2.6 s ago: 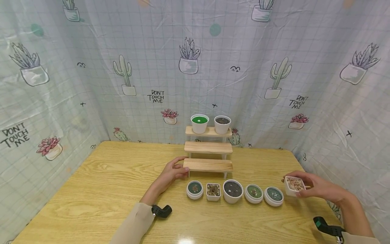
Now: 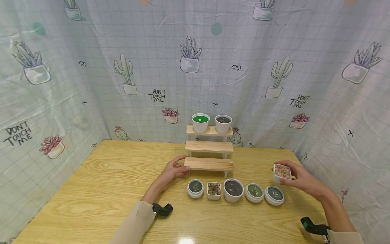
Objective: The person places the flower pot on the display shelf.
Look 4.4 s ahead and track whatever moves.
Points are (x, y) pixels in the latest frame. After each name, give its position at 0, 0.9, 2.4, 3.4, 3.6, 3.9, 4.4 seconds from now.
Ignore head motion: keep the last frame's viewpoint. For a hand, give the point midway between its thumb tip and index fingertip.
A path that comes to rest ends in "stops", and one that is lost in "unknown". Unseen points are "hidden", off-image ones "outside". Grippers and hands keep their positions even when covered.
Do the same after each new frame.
square white pot with pinkish pebbles: (282, 174) (270, 166) (240, 151) (222, 143) (219, 143) (214, 142) (208, 141)
right hand: (277, 172) (265, 165) (235, 150) (218, 143) (215, 143) (211, 142) (204, 141)

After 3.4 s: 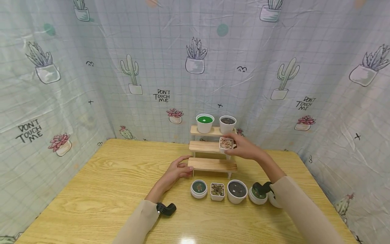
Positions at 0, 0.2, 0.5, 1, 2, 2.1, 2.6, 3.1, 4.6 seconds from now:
square white pot with pinkish pebbles: (226, 144) (223, 144) (219, 143) (212, 142) (202, 141) (202, 141) stops
right hand: (222, 144) (219, 144) (215, 143) (208, 142) (200, 141) stops

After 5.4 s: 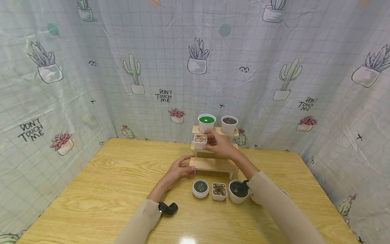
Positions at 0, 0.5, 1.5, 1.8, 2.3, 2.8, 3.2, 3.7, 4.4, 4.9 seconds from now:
right hand: (203, 140) (218, 141) (264, 166) (273, 175) (282, 186) (283, 192) (281, 193) (281, 197) stops

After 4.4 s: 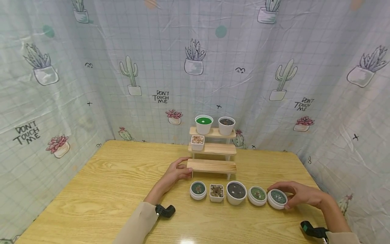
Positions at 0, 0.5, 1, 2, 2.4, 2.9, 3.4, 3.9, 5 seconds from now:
small round white pot with teal filling: (277, 199) (278, 198) (278, 196) (279, 188) (276, 184) (272, 179) (269, 175) (263, 170) (249, 154)
right hand: (276, 199) (277, 197) (278, 196) (279, 187) (276, 183) (271, 178) (268, 174) (261, 170) (247, 154)

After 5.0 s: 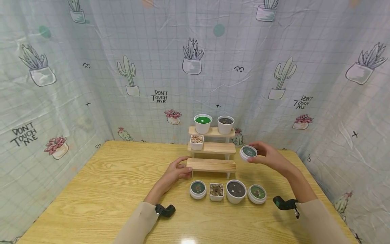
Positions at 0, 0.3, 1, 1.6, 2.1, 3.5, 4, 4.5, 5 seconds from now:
small round white pot with teal filling: (249, 153) (244, 149) (229, 142) (218, 143) (216, 143) stops
right hand: (246, 153) (241, 149) (228, 142) (216, 143) (214, 143) (216, 142) (220, 144) (234, 150) (248, 168)

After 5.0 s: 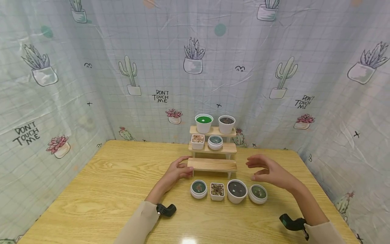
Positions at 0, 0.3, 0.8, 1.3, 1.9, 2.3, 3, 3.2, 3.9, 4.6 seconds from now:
right hand: (248, 168) (252, 178) (255, 182) (254, 186) (255, 191) (254, 193) stops

